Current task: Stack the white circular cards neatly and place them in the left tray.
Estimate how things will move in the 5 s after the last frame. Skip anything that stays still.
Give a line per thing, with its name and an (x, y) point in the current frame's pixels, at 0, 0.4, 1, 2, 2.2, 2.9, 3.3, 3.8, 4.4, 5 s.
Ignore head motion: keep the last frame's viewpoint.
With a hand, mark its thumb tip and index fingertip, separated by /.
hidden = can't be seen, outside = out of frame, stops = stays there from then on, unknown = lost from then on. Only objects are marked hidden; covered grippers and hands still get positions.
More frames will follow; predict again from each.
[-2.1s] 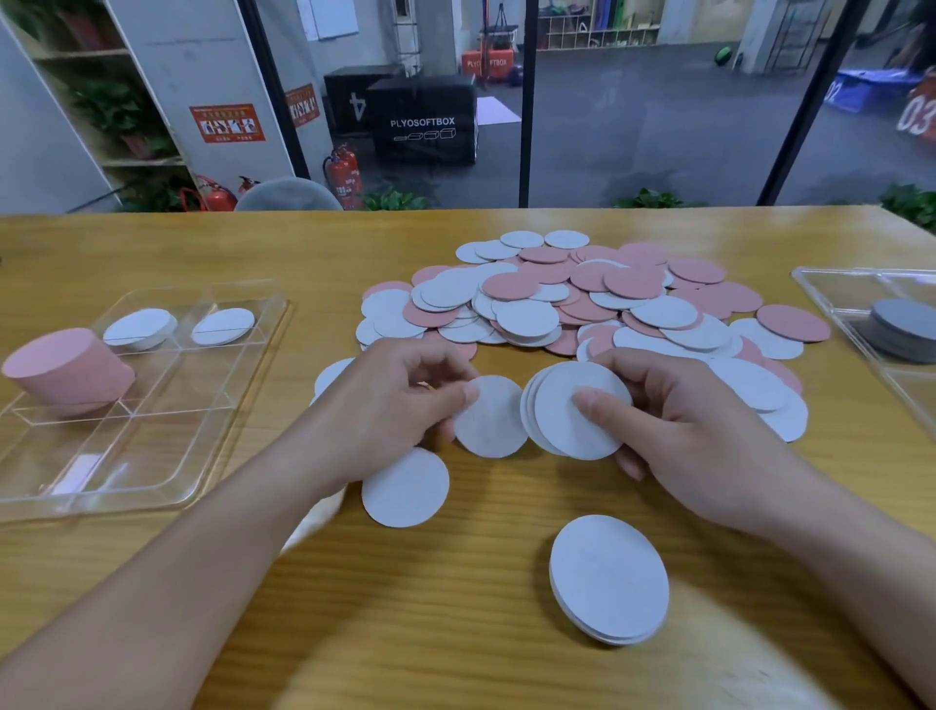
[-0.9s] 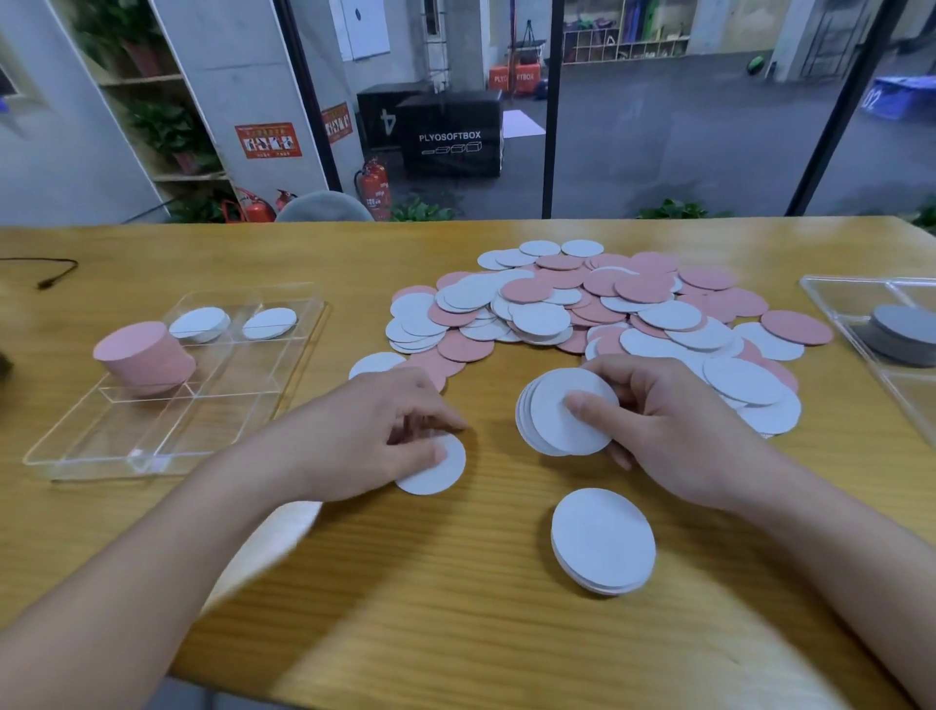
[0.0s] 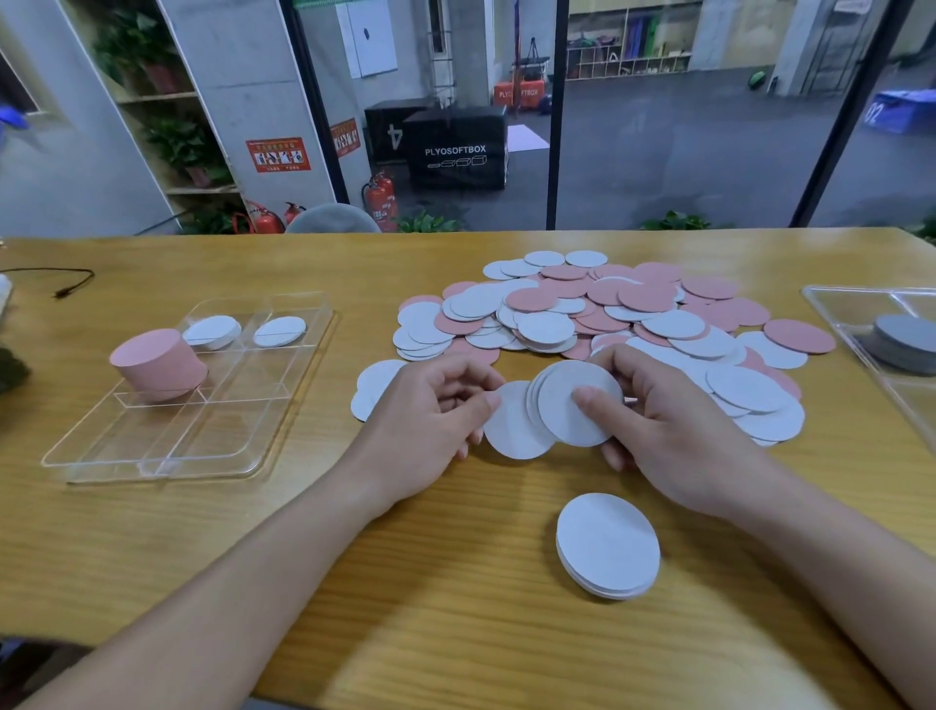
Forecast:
white round card: hidden hidden hidden (459, 379) (453, 375) (522, 401) hidden hidden hidden hidden
white round card: hidden hidden hidden (478, 445) (478, 445) (478, 445) (478, 446) (479, 399) (518, 402) hidden
pink round card: hidden hidden (468, 402) (513, 427) stops
left hand: (487, 397)/(494, 396) (461, 390)/(496, 380) (457, 391)/(480, 373) (472, 405)/(481, 339) (472, 403)/(476, 328) (507, 384)/(514, 386) (489, 446)/(498, 405) (480, 420)/(480, 373) (491, 387)/(496, 393) (476, 425)/(490, 393)
right hand: (585, 388)/(591, 401) (575, 398)/(564, 406) (573, 399)/(565, 409) (573, 397)/(566, 404) (573, 397)/(564, 405) (577, 393)/(563, 376) (581, 392)/(573, 398) (574, 405)/(567, 409) (579, 392)/(572, 398) (575, 398)/(570, 409)

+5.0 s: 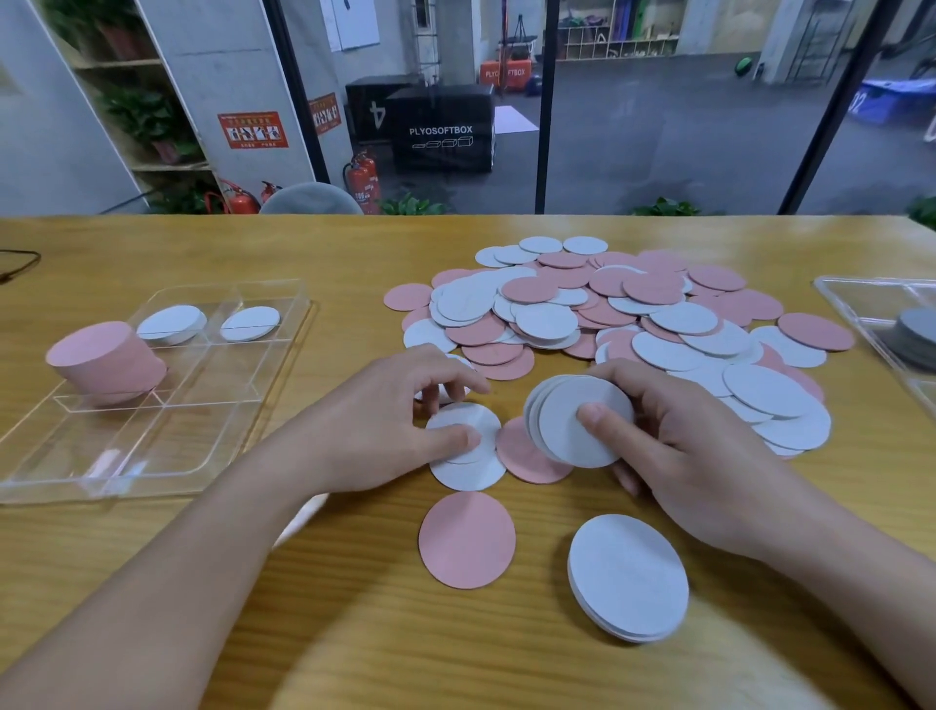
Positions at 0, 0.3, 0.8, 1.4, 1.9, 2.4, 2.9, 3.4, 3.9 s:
white round card: (464, 433) (465, 435) (460, 429) (479, 399) (524, 430) hidden hidden hidden hidden
white round card: (468, 466) (468, 466) (468, 466) (468, 466) (468, 466) (470, 458) (463, 409) (525, 431) hidden
left hand: (473, 434)/(489, 397) (478, 449)/(486, 406) (480, 434)/(482, 398) (462, 370)/(468, 372) (499, 407)/(527, 393) (468, 477)/(477, 429) (459, 382)/(454, 378) (500, 409)/(509, 409) (448, 387)/(443, 358)
right hand: (589, 406)/(582, 418) (585, 411)/(574, 413) (583, 412)/(574, 418) (587, 408)/(576, 416) (581, 414)/(561, 413) (586, 407)/(575, 417) (588, 408)/(575, 417) (588, 410)/(568, 405) (585, 411)/(571, 416)

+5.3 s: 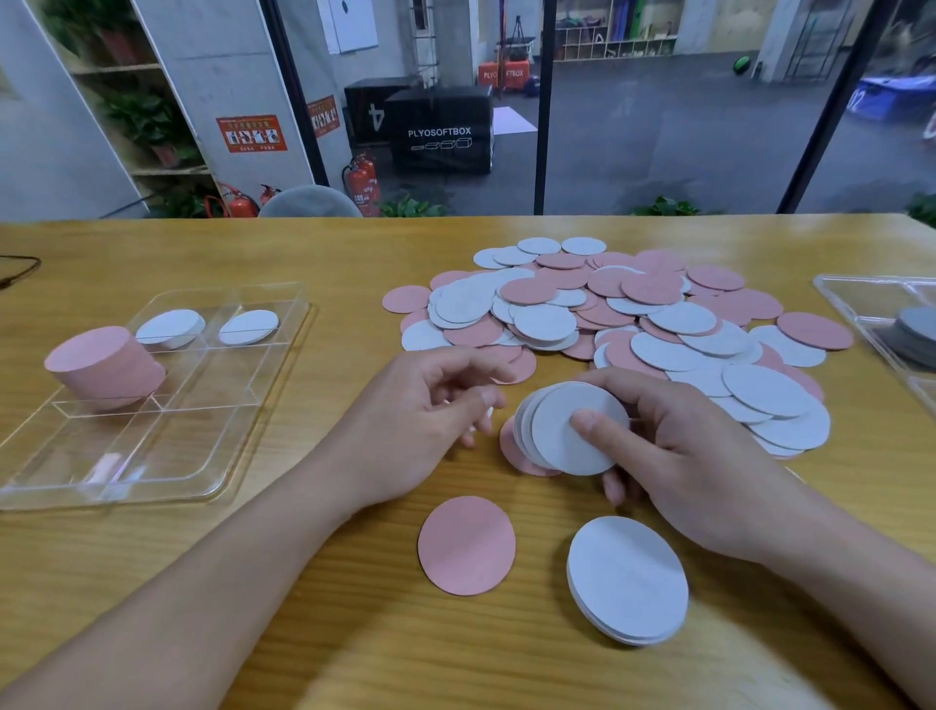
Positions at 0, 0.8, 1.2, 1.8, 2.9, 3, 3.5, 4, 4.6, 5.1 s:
first bunch of white round cards: (576, 427) (577, 429) (580, 424) (576, 429) (563, 424) (559, 426) (585, 403) (630, 545) (627, 562) (627, 562)
white round card: hidden (459, 391) (518, 433) hidden hidden hidden hidden hidden hidden hidden
left hand: (482, 394)/(508, 385) (462, 391)/(450, 365) (497, 408)/(514, 413) (462, 419)/(455, 379) (532, 439)/(531, 413) (536, 455)/(536, 431) (524, 407)/(546, 372) (635, 656)/(614, 518) (510, 494)/(554, 458) (709, 467)/(688, 368)
right hand: (584, 409)/(563, 411) (583, 408)/(566, 414) (587, 407)/(569, 411) (583, 409)/(566, 410) (566, 431)/(561, 408) (559, 441)/(559, 416) (630, 371)/(620, 419) (680, 524)/(662, 519) (747, 463)/(725, 454) (691, 404)/(703, 400)

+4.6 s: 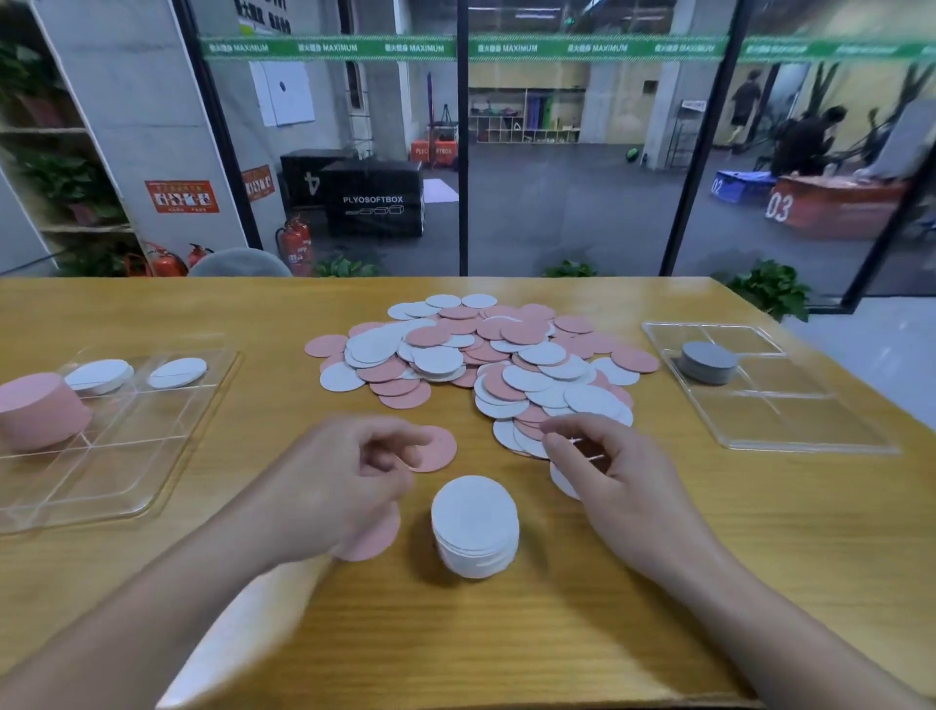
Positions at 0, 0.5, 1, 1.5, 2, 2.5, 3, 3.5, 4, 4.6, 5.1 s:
second bunch of white round cards: hidden hidden (548, 399) (558, 390) (562, 382) (543, 396) (562, 389) (563, 388) (548, 401) (575, 381) (571, 382)
white round card: hidden hidden (483, 377) (483, 380) (504, 396) (518, 410) hidden hidden hidden hidden hidden
white round card: hidden hidden hidden hidden hidden hidden (499, 398) (499, 394) (520, 406) hidden hidden
left hand: (399, 476)/(429, 446) (545, 451)/(537, 384) (485, 376)/(481, 372) (495, 386)/(479, 351) (492, 373)/(490, 393) (498, 380)/(519, 396) (500, 386)/(497, 379) (498, 388)/(490, 369) (505, 394)/(532, 374) (536, 429)/(526, 393) (500, 373)/(495, 392)
right hand: (551, 437)/(541, 434) (540, 410)/(557, 410) (533, 402)/(542, 372) (549, 400)/(563, 369) (564, 380)/(554, 359) (547, 398)/(545, 365) (568, 385)/(560, 390) (569, 382)/(563, 391) (554, 395)/(544, 401) (580, 377)/(572, 386) (574, 381)/(570, 387)

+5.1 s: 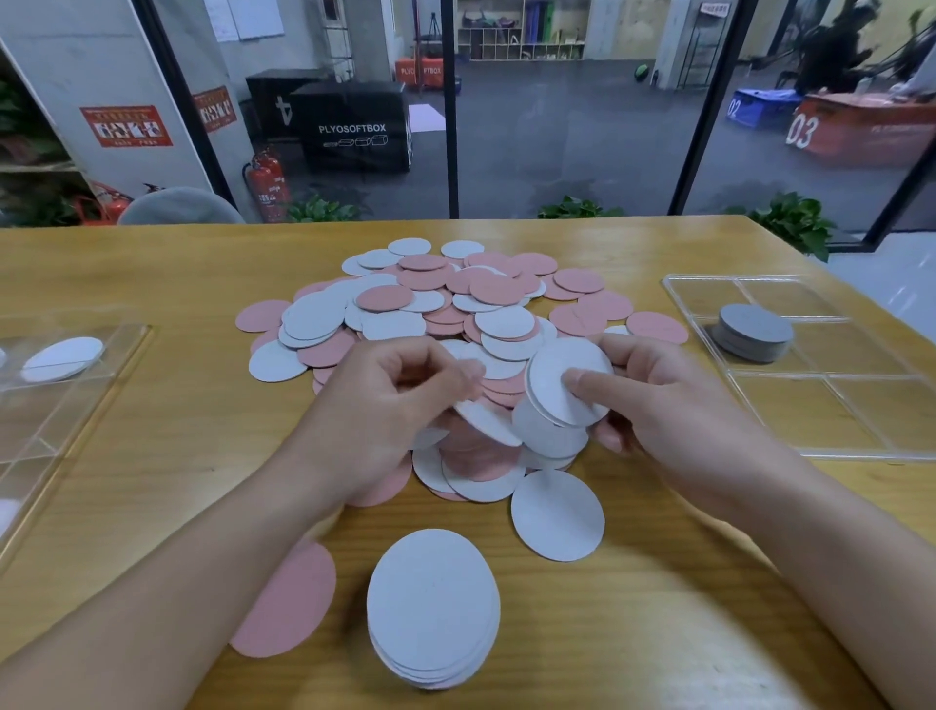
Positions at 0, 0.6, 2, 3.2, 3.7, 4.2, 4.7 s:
second bunch of white round cards: (569, 382) (547, 401) (581, 412) (610, 379) (593, 397) (607, 384) (607, 391)
white round card: (486, 419) (529, 433) hidden hidden hidden hidden hidden
white round card: (557, 514) (557, 514) (557, 514) (547, 465) (552, 421) hidden hidden
white round card: hidden hidden hidden hidden hidden (557, 441) (550, 465)
left hand: (468, 372)/(462, 396) (487, 405)/(496, 359) (519, 400)/(531, 399) (536, 449)/(517, 432) (508, 402)/(532, 397) (501, 439)/(547, 445) (552, 490)/(558, 435)
right hand: (573, 380)/(567, 391) (557, 393)/(546, 396) (592, 403)/(575, 401) (615, 372)/(619, 398) (596, 387)/(583, 398) (615, 378)/(608, 394) (616, 382)/(609, 398)

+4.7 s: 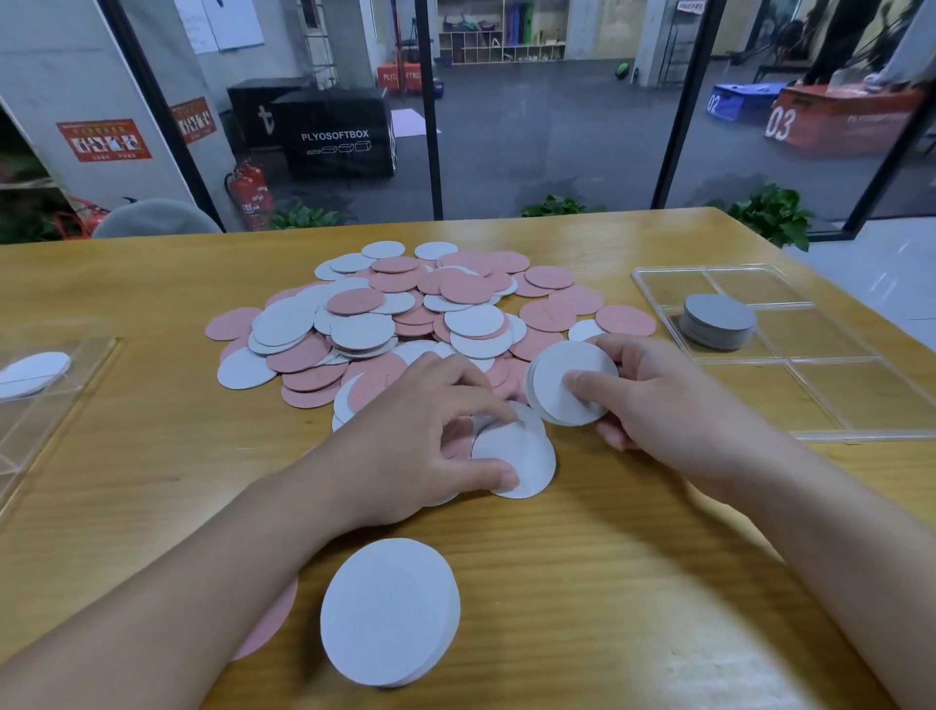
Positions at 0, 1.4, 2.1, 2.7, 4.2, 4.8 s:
second bunch of white round cards: (572, 384) (570, 381) (558, 377) (534, 391) (397, 577) (394, 587)
white round card: (519, 419) (519, 448) (503, 428) (500, 413) hidden hidden
left hand: (516, 484)/(522, 429) (497, 454)/(506, 444) (486, 411)/(480, 397) (470, 401)/(471, 355) (327, 573)/(352, 593) (332, 414)/(354, 402)
right hand: (579, 375)/(574, 390) (575, 373)/(575, 384) (564, 375)/(553, 381) (543, 387)/(527, 360) (417, 549)/(408, 547) (422, 419)/(419, 430)

